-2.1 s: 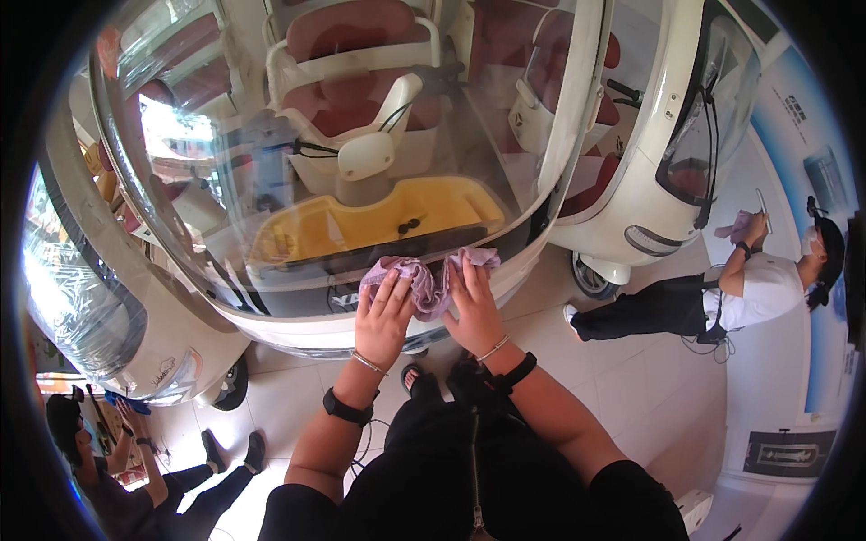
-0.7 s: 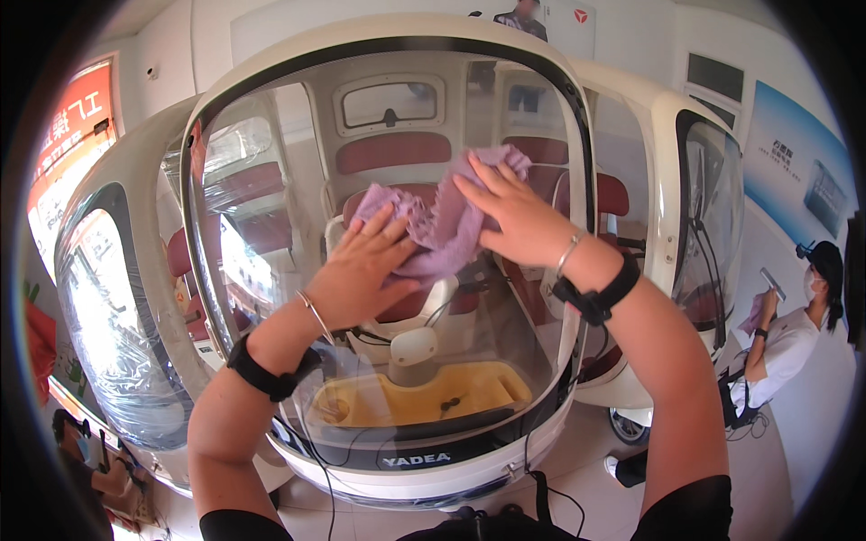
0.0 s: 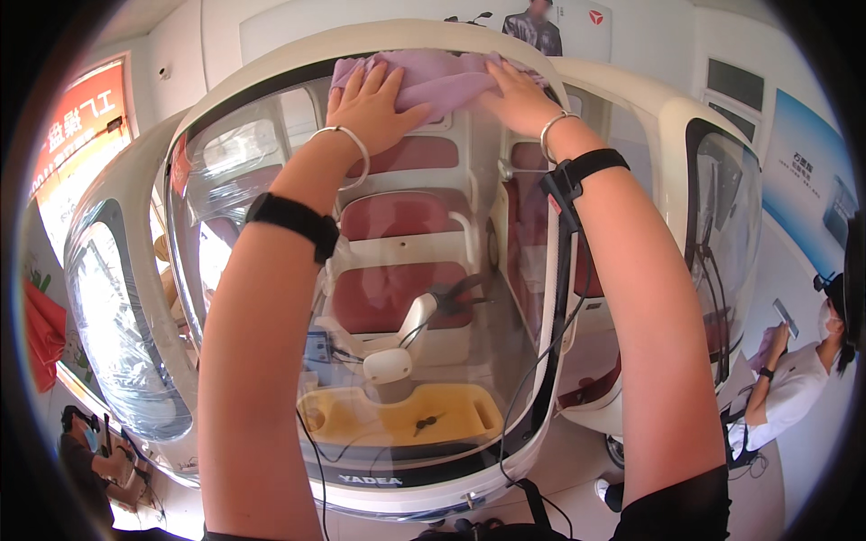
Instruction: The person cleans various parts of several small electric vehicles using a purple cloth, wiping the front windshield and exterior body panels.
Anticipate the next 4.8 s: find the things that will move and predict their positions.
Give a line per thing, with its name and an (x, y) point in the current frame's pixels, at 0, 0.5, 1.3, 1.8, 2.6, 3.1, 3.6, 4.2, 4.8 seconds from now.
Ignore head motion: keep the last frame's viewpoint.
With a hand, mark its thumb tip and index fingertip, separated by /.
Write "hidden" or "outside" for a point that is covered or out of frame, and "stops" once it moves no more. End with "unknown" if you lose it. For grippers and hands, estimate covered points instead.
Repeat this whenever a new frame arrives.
purple cloth: (436, 84) (491, 97) (483, 86) (414, 56) (264, 140) (369, 70) (266, 124) (316, 377) (360, 446)
left hand: (426, 111)/(394, 67) (474, 131)/(455, 77) unknown
right hand: (473, 96)/(486, 60) (525, 127)/(542, 92) (519, 113)/(531, 77) (445, 74)/(463, 40) (286, 160)/(280, 115) (391, 87)/(416, 44) (296, 129)/(289, 91) (352, 408)/(318, 379) (377, 469)/(367, 449)

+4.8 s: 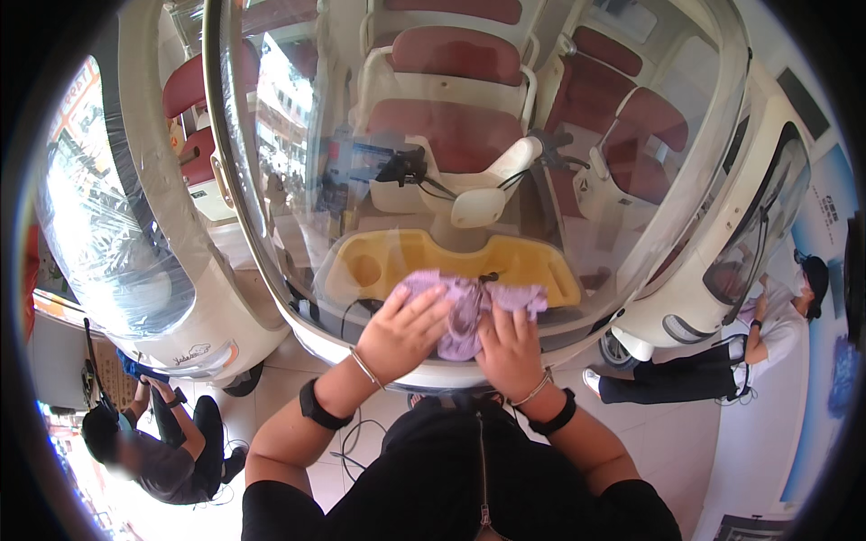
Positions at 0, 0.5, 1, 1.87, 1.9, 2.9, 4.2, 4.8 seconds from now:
purple cloth: (468, 308) (431, 151) (441, 310) (457, 212) (455, 225) (326, 198) (480, 291) (520, 343)
left hand: (433, 335)/(443, 317) (422, 213)/(408, 146) (421, 328)/(414, 293) (430, 269)/(434, 229) (430, 278)/(434, 240) (320, 242)/(306, 190) (446, 318)/(462, 296) (486, 371)/(498, 350)
right hand: (484, 338)/(480, 313) (474, 188)/(445, 139) (472, 331)/(459, 304) (455, 258)/(466, 206) (452, 269)/(464, 221) (347, 251)/(336, 211) (486, 323)/(493, 287) (537, 354)/(550, 325)

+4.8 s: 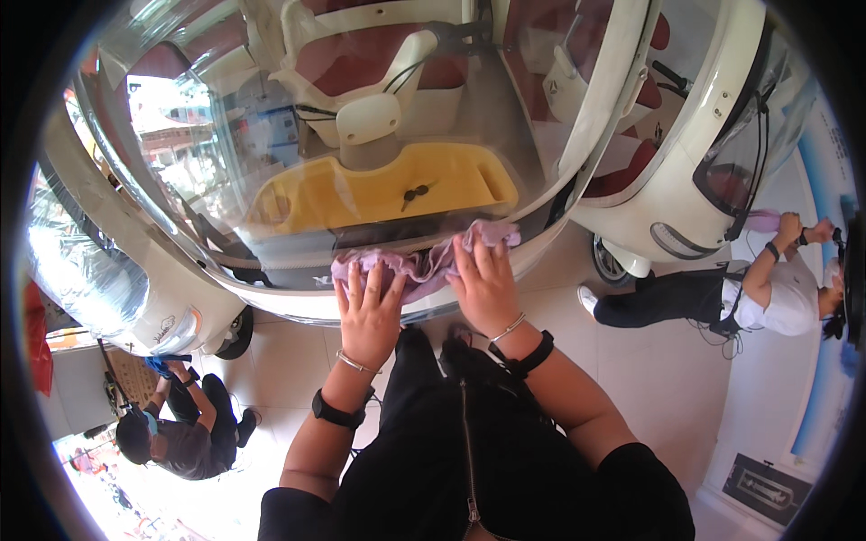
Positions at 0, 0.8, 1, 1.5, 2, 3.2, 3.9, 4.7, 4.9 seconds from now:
purple cloth: (425, 262) (491, 251) (482, 270) (571, 180) (512, 249) (374, 237) (377, 260) outside outside
left hand: (394, 298)/(400, 273) (475, 287)/(487, 266) (466, 305)/(477, 286) (563, 215)/(581, 198) (493, 280)/(508, 263) (344, 263)/(358, 235) (348, 275)/(364, 262) outside/(581, 540) outside
right hand: (449, 275)/(454, 238) (498, 270)/(495, 242) (492, 287)/(491, 262) (563, 191)/(579, 162) (518, 262)/(523, 232) (401, 269)/(385, 235) (395, 284)/(393, 270) outside/(569, 537) outside

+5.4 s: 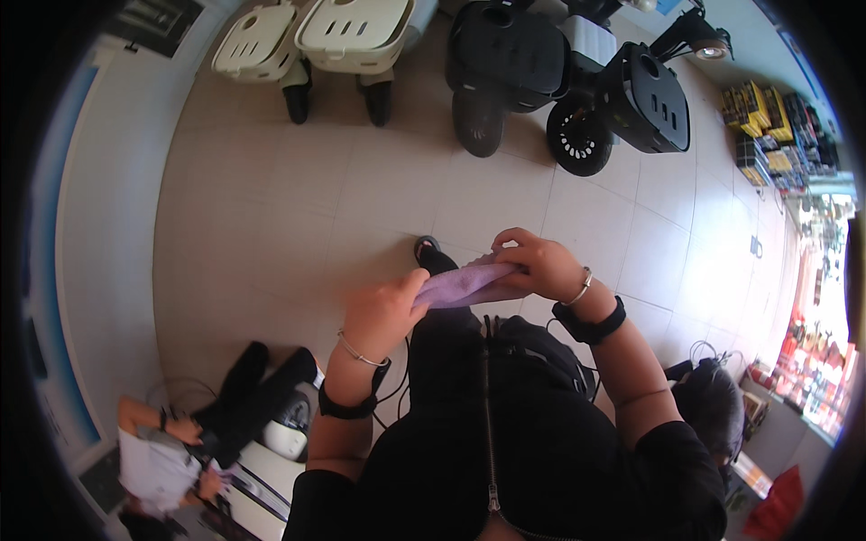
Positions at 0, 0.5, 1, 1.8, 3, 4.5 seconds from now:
purple cloth: (468, 283) (460, 109) (504, 72) (527, 47) (512, 26) (486, 77)
left hand: (424, 300)/(423, 278) (415, 92)/(428, 88) (472, 80)/(485, 73) (516, 63)/(522, 56) (501, 26)/(504, 23) (479, 83)/(480, 78)
right hand: (506, 279)/(497, 263) (506, 125)/(502, 115) (533, 100)/(519, 85) (536, 61)/(529, 47) (520, 43)/(514, 29) (505, 100)/(492, 86)

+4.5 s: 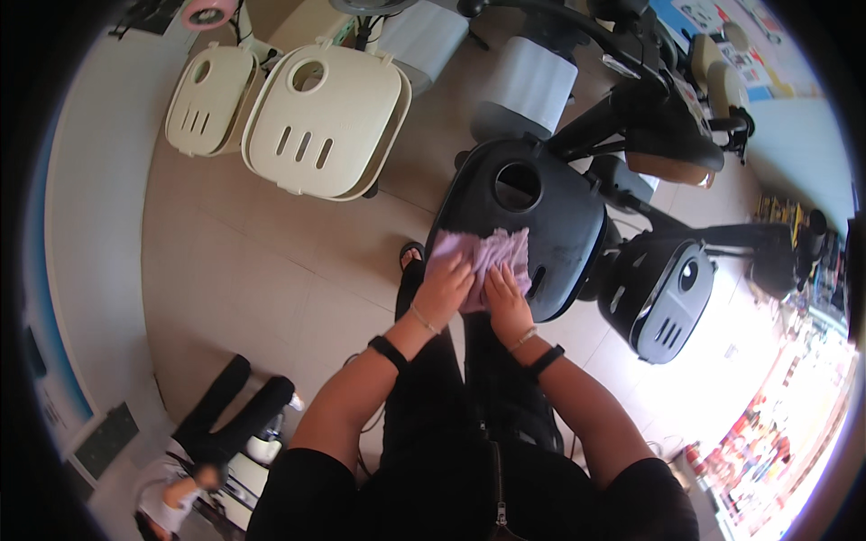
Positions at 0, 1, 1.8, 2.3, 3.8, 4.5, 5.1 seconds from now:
purple cloth: (482, 262) (327, 162) (316, 126) (331, 140) (418, 224) (327, 173) (315, 174)
left hand: (466, 285)/(472, 273) (305, 177)/(307, 162) (297, 148)/(300, 133) (316, 166)/(324, 150) (394, 237)/(399, 227) (313, 191)/(316, 177) (301, 194)/(302, 179)
right hand: (494, 299)/(485, 274) (352, 209)/(337, 175) (328, 151)/(325, 126) (342, 168)/(335, 146) (434, 261)/(422, 234) (346, 202)/(335, 178) (337, 205)/(324, 181)

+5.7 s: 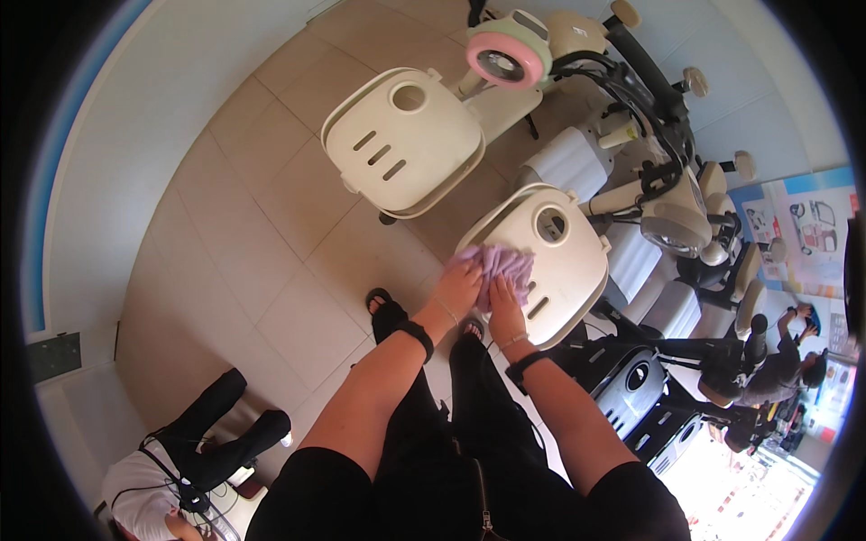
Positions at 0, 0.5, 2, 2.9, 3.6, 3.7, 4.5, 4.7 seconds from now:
purple cloth: (494, 270) (393, 228) (372, 152) (387, 148) (399, 164) (425, 153) (435, 163) (466, 125)
left hand: (476, 285)/(480, 275) (375, 237)/(381, 223) (354, 161)/(363, 147) (371, 160)/(378, 146) (373, 169)/(388, 159) (396, 161)/(412, 152) (407, 169)/(423, 163) (442, 129)/(458, 121)
right hand: (497, 307)/(492, 280) (408, 271)/(400, 246) (372, 184)/(374, 165) (390, 178)/(389, 160) (402, 196)/(406, 175) (427, 185)/(434, 165) (428, 192)/(441, 172) (461, 154)/(474, 133)

